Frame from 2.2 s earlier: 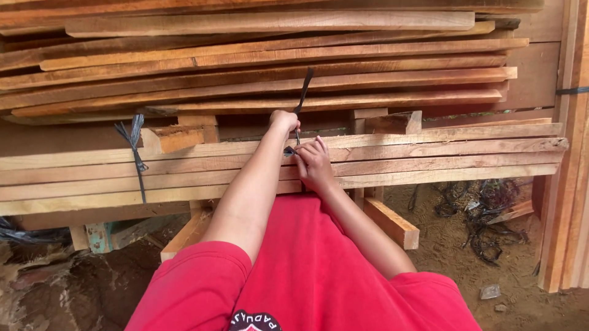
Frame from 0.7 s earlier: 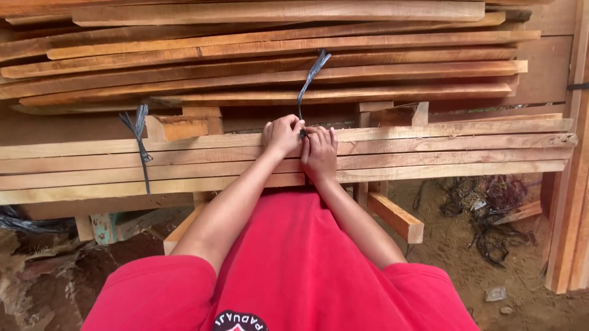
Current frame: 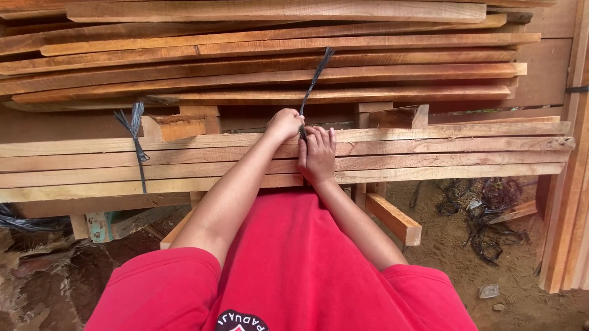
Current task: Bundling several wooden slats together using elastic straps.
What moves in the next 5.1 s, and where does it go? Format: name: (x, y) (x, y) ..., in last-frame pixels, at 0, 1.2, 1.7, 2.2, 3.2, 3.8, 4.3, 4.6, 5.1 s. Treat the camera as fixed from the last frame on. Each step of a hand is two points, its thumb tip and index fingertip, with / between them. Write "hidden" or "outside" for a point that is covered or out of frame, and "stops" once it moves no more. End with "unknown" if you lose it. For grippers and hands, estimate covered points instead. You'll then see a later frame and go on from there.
black tie strap: (302, 131) (302, 133) (302, 120) (298, 114) (305, 127) stops
left hand: (302, 119)/(302, 124) (304, 123)/(305, 127) (301, 104)/(300, 111) (298, 88)/(300, 96) (302, 127)/(304, 123) stops
right hand: (299, 139)/(304, 142) (299, 145)/(301, 155) (301, 118)/(307, 114) (297, 123)/(301, 121) (301, 123)/(301, 125) (304, 129)/(302, 121) (307, 130)/(305, 129) (304, 131)/(308, 135) (307, 132)/(305, 126)

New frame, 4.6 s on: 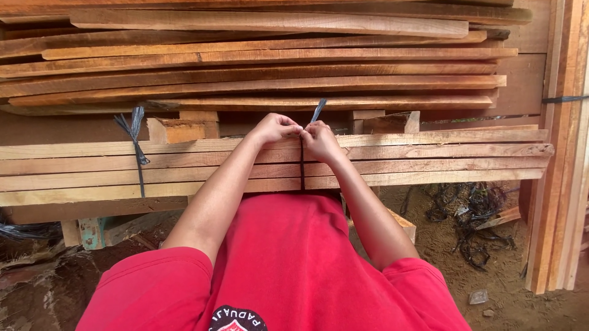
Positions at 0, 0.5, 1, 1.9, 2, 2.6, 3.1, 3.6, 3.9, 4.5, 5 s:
left hand: (300, 131)/(299, 130) (300, 130)/(298, 128) (298, 128)/(297, 126) (298, 118)/(296, 121) (300, 119)/(294, 119) (301, 114)/(302, 121) (298, 113)/(298, 114) (299, 111)/(301, 115) (298, 111)/(301, 115) (263, 113)/(263, 121) (257, 131)/(251, 138)
right hand: (301, 134)/(305, 139) (304, 135)/(303, 129) (305, 133)/(304, 130) (301, 148)/(307, 151) (301, 149)/(307, 152) (305, 143)/(305, 141) (306, 142)/(301, 149) (313, 135)/(305, 140) (312, 139)/(307, 150) (305, 138)/(312, 130) (303, 139)/(312, 132)

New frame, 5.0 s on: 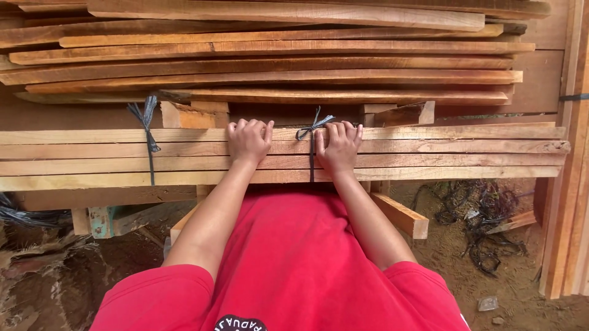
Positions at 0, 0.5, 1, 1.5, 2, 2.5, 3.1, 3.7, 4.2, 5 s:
bundle of wooden slats: (286, 155) (287, 154) (284, 154) (280, 157) (285, 164) (284, 167) (279, 154) (277, 152) (285, 158) (292, 151)
black tie strap: (312, 130) (312, 130) (312, 154) (310, 160) (312, 176) (312, 179) (311, 152) (310, 152) (349, 161) hidden
left hand: (270, 123)/(264, 131) (270, 122)/(264, 129) (268, 145)/(261, 126) (264, 147)/(258, 126) (270, 164)/(264, 146) (229, 179)/(245, 184) (225, 165)/(237, 175) (216, 162)/(237, 169) (215, 169)/(239, 162) (272, 130)/(268, 129)
right hand: (316, 133)/(325, 126) (317, 131)/(327, 125) (280, 142)/(299, 131) (274, 151)/(296, 132) (277, 158)/(294, 130) (279, 170)/(296, 138) (272, 146)/(290, 134) (268, 145)/(279, 132) (281, 176)/(283, 137) (293, 171)/(300, 119)

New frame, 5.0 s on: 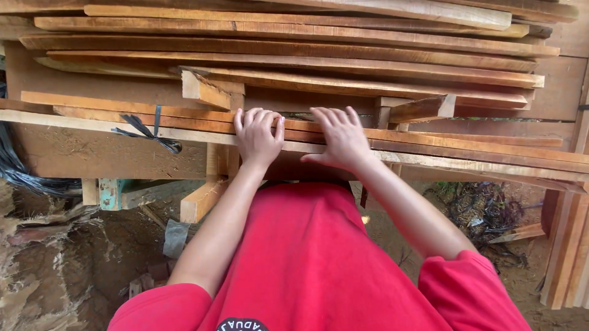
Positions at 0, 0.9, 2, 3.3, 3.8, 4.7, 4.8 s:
bundle of wooden slats: (304, 140) (299, 158) (299, 138) (292, 137) (297, 135) (312, 139) (317, 139)
black tie strap: hidden (328, 136) (339, 153) (339, 150) (343, 147) (361, 148) (369, 149)
left hand: (283, 119)/(279, 118) (236, 158)/(250, 150) (241, 127)/(260, 124) (223, 131)/(247, 126) (226, 123)/(260, 121) (220, 145)/(257, 144) (234, 156)/(262, 150)
right hand: (303, 160)/(312, 108) (303, 182)/(307, 146) (289, 140)/(305, 129) (266, 109)/(278, 118) (276, 126)/(292, 123) (299, 157)/(299, 113) (301, 162)/(306, 109)

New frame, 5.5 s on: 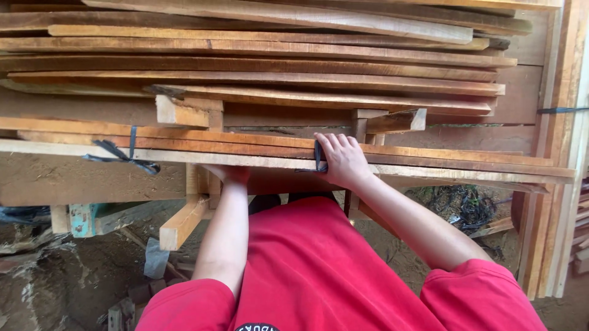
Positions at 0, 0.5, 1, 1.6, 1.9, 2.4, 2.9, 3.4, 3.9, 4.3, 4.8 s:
bundle of wooden slats: (281, 154) (283, 158) (284, 157) (283, 158) (289, 167) (376, 200) (527, 216) (577, 206) outside outside outside
black tie strap: (318, 166) (323, 169) (323, 168) (342, 169) (367, 183) (490, 231) outside outside outside outside outside
left hand: (207, 159)/(237, 148) (206, 161)/(235, 146) (198, 176)/(226, 154) (192, 182)/(219, 148) (189, 193)/(218, 150) (256, 227)/(286, 169) (450, 223)/(447, 171) (550, 174)/(516, 151) outside/(573, 119) outside/(569, 99) outside/(557, 81)
right hand: (317, 176)/(318, 133) (337, 178)/(338, 141) (338, 178)/(337, 139) (357, 180)/(354, 143) (371, 195)/(379, 147) (489, 239)/(507, 181) outside outside outside outside outside

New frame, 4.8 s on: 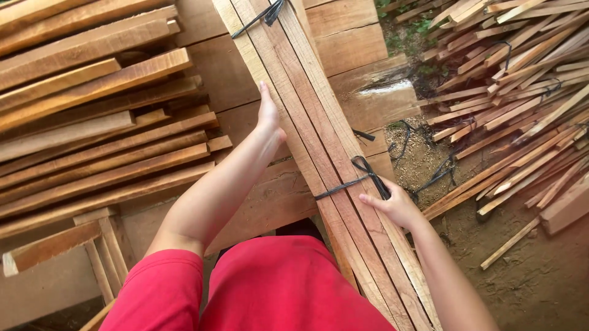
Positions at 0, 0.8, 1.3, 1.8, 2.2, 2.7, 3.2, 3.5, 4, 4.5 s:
bundle of wooden slats: (318, 133) (331, 113) (339, 114) (329, 110) (339, 103) (325, 105) stops
black tie strap: (370, 175) (369, 156) (374, 154) (367, 146) (374, 141) (365, 140) (363, 143) (368, 143) stops
left hand: (258, 83)/(275, 100) (279, 58)/(283, 80) (301, 67)/(272, 77) (303, 86)/(295, 89) (317, 138)/(303, 132) (304, 131)/(296, 127) (308, 128)/(301, 126) (296, 126)/(281, 116) (99, 135)/(84, 107) outside
right hand: (370, 198)/(375, 181) (368, 168)/(362, 172) (366, 166)/(365, 164) (366, 159)/(359, 167) (368, 164)/(365, 170) (360, 174)/(360, 167) (362, 174)/(358, 169) (373, 156)/(376, 146) (245, 146)/(269, 111) (15, 237)/(23, 197)

